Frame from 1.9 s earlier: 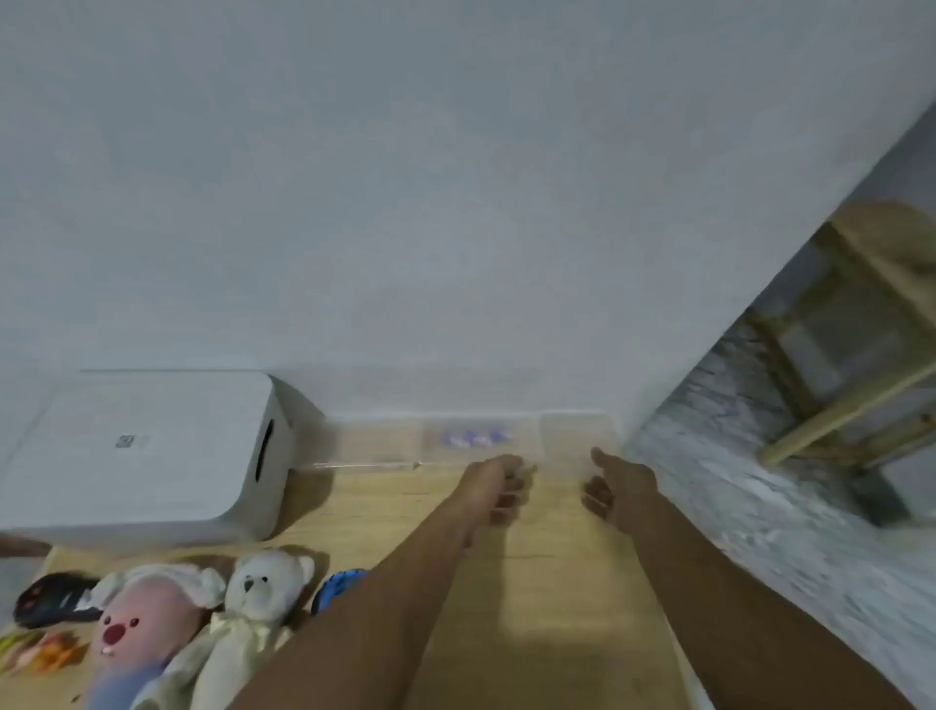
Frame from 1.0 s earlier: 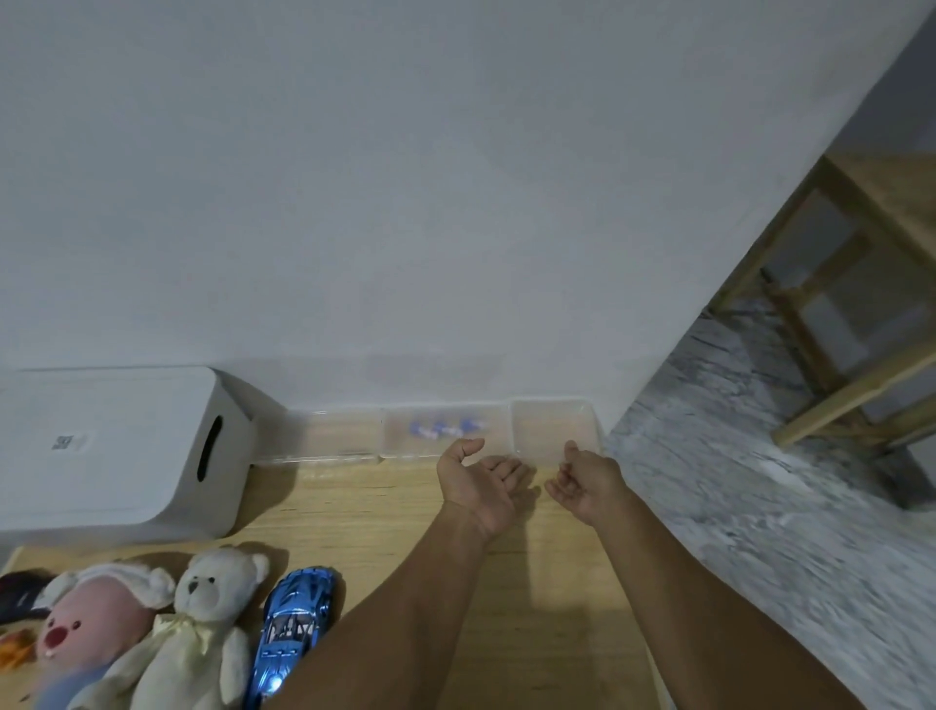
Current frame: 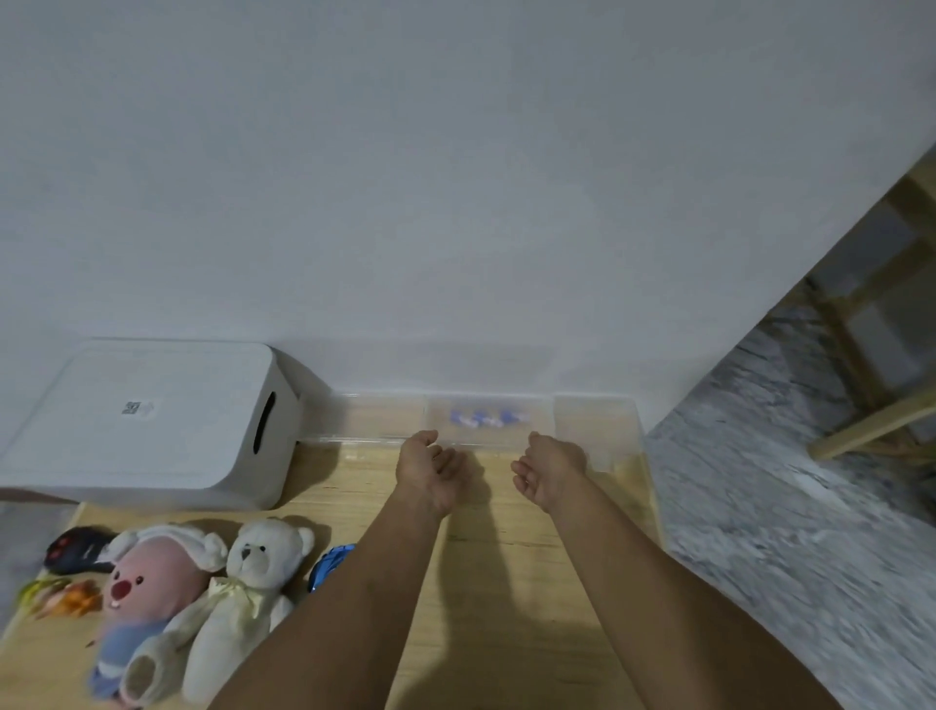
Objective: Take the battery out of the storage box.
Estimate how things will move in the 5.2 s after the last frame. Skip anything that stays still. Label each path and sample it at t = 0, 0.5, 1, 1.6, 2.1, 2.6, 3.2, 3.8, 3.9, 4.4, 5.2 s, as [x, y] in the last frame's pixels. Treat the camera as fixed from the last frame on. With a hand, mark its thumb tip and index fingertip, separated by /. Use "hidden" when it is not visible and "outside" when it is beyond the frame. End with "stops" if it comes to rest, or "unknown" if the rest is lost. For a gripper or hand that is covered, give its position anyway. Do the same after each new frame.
small black screwdriver: hidden hidden hidden hidden [369, 434] [369, 434] [369, 434] [369, 434] [369, 434] [369, 427] [440, 485]
left hand: [445, 437]/[451, 444] [453, 442]/[454, 438] [442, 426]/[451, 436] [332, 452]/[336, 448] [326, 434]/[335, 435] [319, 417]/[323, 411] [342, 468]/[340, 422] [341, 483]/[339, 422] [341, 483]/[339, 422] [339, 487]/[338, 422] [352, 466]/[355, 448]
right hand: [528, 438]/[520, 448] [525, 438]/[516, 450] [527, 423]/[520, 442] [406, 443]/[410, 452] [398, 432]/[392, 447] [397, 421]/[389, 439] [408, 426]/[403, 413] [369, 416]/[366, 415] [383, 423]/[368, 411] [396, 422]/[387, 425] [444, 484]/[440, 482]

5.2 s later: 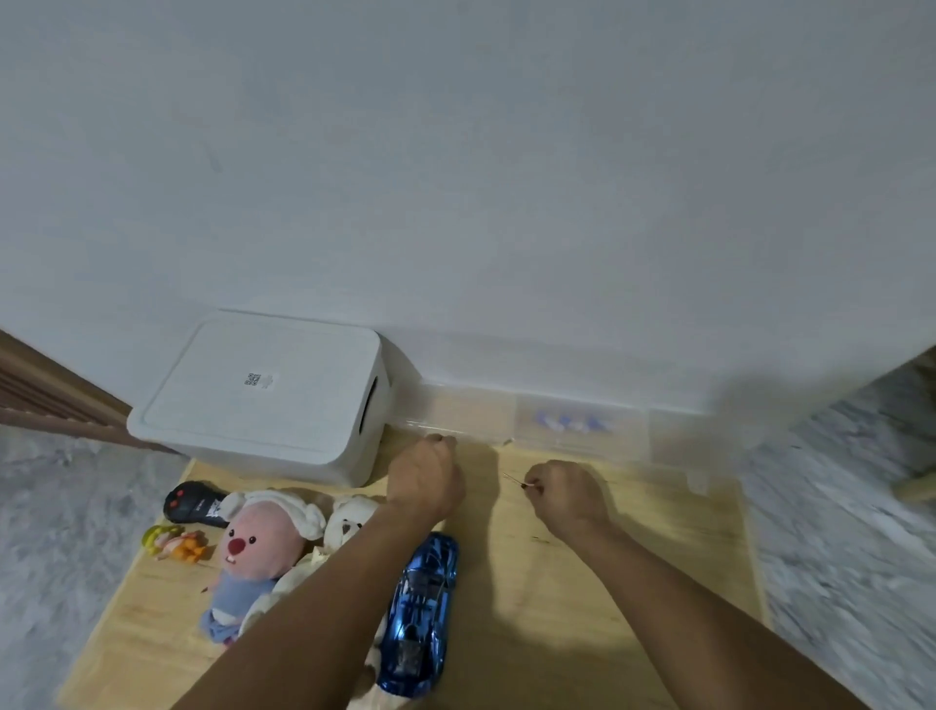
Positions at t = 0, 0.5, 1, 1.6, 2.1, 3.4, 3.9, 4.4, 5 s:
pair of blue batteries: [584, 423] [584, 423] [584, 423] [570, 426] [578, 433] [564, 444] [564, 444] [564, 444] hidden
left hand: [448, 457]/[448, 440] [531, 489]/[537, 448] [528, 482]/[536, 430] [526, 491]/[537, 432] [526, 493]/[535, 435] [531, 496]/[537, 435] [531, 499]/[537, 435] [519, 490]/[522, 430] [516, 491]/[522, 430]
right hand: [531, 485]/[525, 482] [587, 457]/[579, 444] [588, 435]/[585, 425] [597, 434]/[583, 427] [610, 435]/[590, 428] [580, 435]/[564, 432] [597, 448]/[585, 435] [560, 430]/[586, 432] [534, 432]/[576, 435]

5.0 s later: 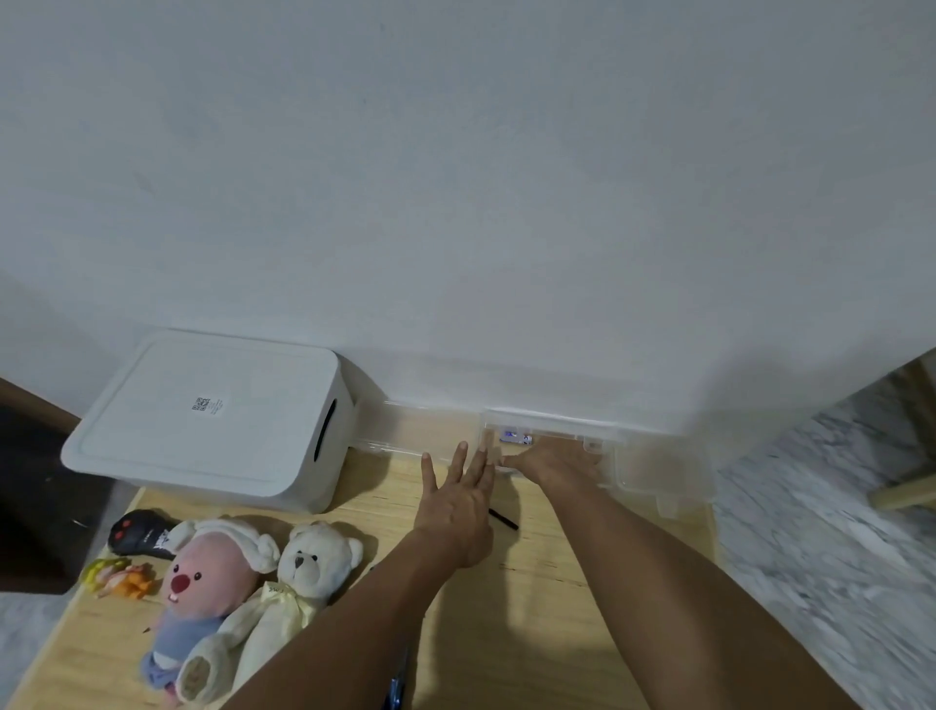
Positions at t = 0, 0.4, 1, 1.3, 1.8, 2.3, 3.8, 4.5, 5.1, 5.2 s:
pair of blue batteries: hidden hidden hidden [550, 466] [550, 504] stops
blue AA battery: [516, 436] [516, 436] [516, 436] [516, 436] [516, 436] [516, 436] [512, 439] [539, 455] [537, 502] [540, 502]
left hand: [480, 516]/[487, 451] [480, 517]/[486, 453] [477, 516]/[488, 452] [476, 519]/[490, 450] [482, 516]/[491, 447] [481, 503]/[487, 426] [476, 487]/[491, 414] [480, 492]/[490, 413] [479, 479]/[480, 431] [480, 477]/[480, 429]
right hand: [500, 453]/[545, 454] [563, 466]/[569, 453] [548, 466]/[557, 479] [555, 468]/[537, 463] [555, 506]/[548, 492] [554, 503]/[553, 490] [528, 446]/[516, 442] [546, 470]/[541, 460] [545, 511]/[548, 515] [543, 512]/[551, 516]

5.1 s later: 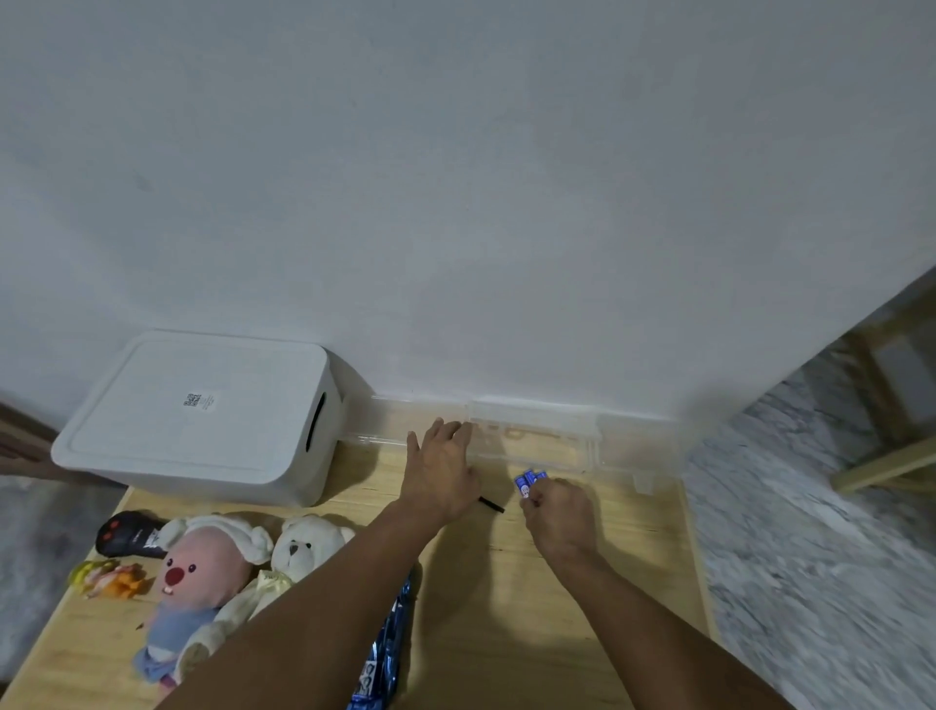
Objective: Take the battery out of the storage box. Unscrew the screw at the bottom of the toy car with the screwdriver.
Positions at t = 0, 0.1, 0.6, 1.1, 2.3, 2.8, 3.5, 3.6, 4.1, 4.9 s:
blue toy car: [385, 651] [385, 651] [385, 651] [385, 651] [391, 629] [388, 623] [423, 567] [437, 557] [516, 525] [547, 495]
small black screwdriver: [490, 504] [490, 504] [490, 504] [490, 504] [475, 526] [478, 538] [499, 474] [511, 462] [565, 401] [578, 373]
black battery cover: hidden hidden hidden hidden hidden hidden hidden [458, 502] [509, 471] [531, 442]
left hand: [466, 464]/[466, 419] [467, 462]/[465, 417] [484, 488]/[491, 432] [463, 495]/[474, 439] [388, 602]/[353, 558] [408, 593]/[377, 546] [432, 496]/[448, 492] [459, 482]/[471, 483] [505, 458]/[498, 409] [525, 422]/[500, 351]
right hand: [529, 494]/[533, 498] [527, 494]/[535, 499] [580, 470]/[580, 450] [565, 483]/[559, 463] [508, 530]/[491, 512] [497, 538]/[478, 526] [505, 466]/[537, 468] [517, 456]/[547, 452] [560, 398]/[590, 393] [575, 373]/[597, 365]

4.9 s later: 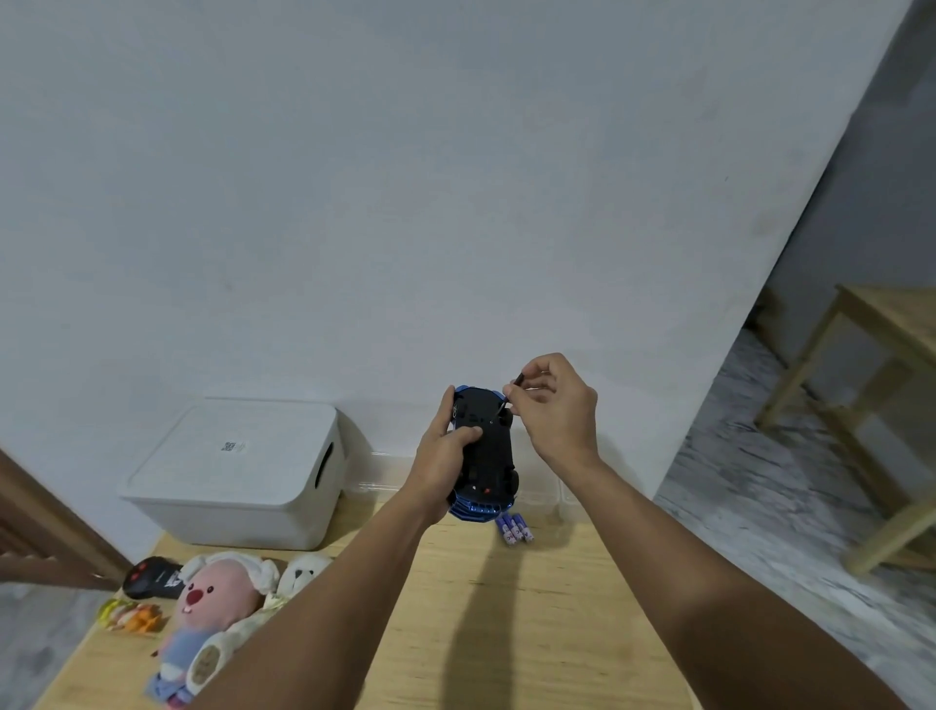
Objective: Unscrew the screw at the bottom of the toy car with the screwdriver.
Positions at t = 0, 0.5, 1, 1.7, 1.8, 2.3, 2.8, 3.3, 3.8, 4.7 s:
blue toy car: [483, 454] [481, 452] [482, 450] [486, 451] [485, 452] [484, 451] [485, 452] [484, 452] [484, 454] [444, 509]
small black screwdriver: [512, 389] [504, 388] [503, 386] [502, 387] [501, 387] [501, 387] [500, 385] [501, 386] [515, 402] [498, 477]
black battery cover: [486, 448] [484, 448] [486, 445] [488, 446] [487, 447] [488, 446] [487, 446] [486, 446] [486, 448] [448, 503]
left hand: [479, 430]/[461, 383] [475, 428]/[455, 385] [477, 427]/[461, 382] [480, 428]/[463, 384] [480, 430]/[462, 386] [479, 428]/[463, 384] [479, 429]/[463, 387] [477, 429]/[461, 388] [478, 430]/[459, 389] [446, 488]/[428, 451]
right hand: [509, 389]/[522, 381] [502, 387]/[512, 378] [507, 377]/[508, 367] [502, 373]/[500, 362] [505, 375]/[502, 362] [506, 375]/[501, 361] [512, 375]/[502, 357] [521, 377]/[504, 355] [505, 402]/[491, 405] [494, 477]/[486, 485]

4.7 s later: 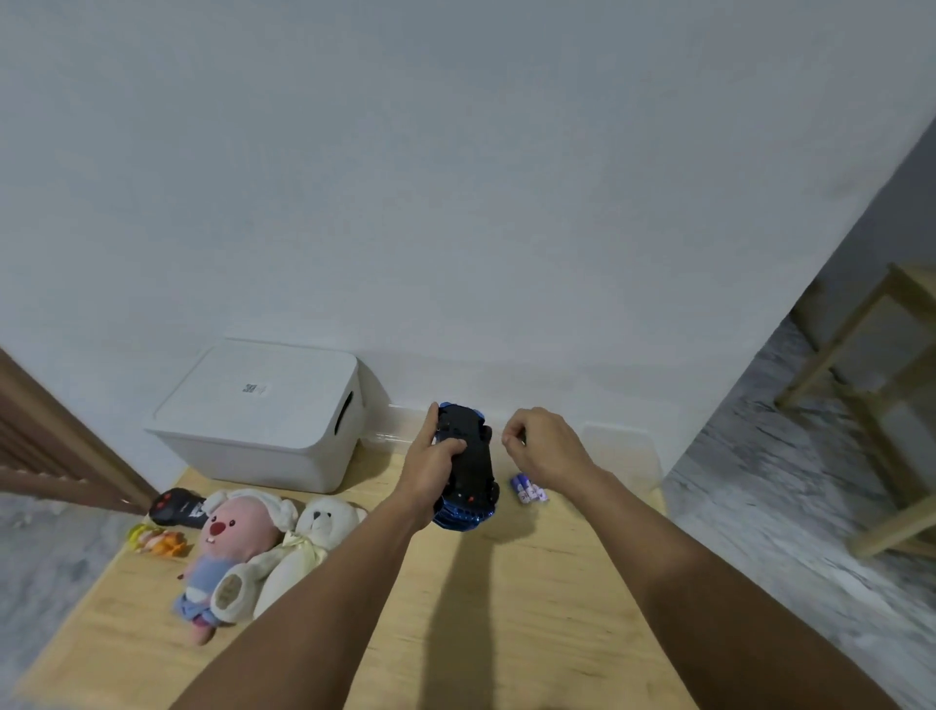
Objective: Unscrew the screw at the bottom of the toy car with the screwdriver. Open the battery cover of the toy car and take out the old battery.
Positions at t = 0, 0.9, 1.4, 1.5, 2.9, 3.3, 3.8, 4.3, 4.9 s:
blue toy car: [465, 466] [434, 507] [438, 512] [437, 511] [448, 513] [414, 516] [415, 508] [427, 499] [446, 495]
small black screwdriver: [522, 438] [517, 509] [515, 542] [512, 538] [503, 539] stops
black battery cover: [468, 460] [438, 499] [441, 505] [439, 504] [453, 499] [475, 510] [466, 526] [470, 534] hidden
old blue AA battery: hidden hidden hidden hidden hidden [413, 499] [419, 492] [432, 484] [453, 481]
left hand: [468, 445]/[451, 407] [429, 484]/[405, 452] [431, 488]/[410, 456] [430, 488]/[408, 456] [432, 484]/[428, 456] [396, 497]/[412, 471] [404, 491]/[410, 460] [422, 482]/[412, 441] [440, 481]/[431, 431]
right hand: [517, 438]/[508, 445] [520, 540]/[509, 541] [506, 538]/[515, 520] [502, 532]/[514, 518] [458, 485]/[461, 474] [488, 503]/[490, 500] [486, 504]/[480, 511] [449, 492]/[447, 496] [467, 485]/[462, 487]

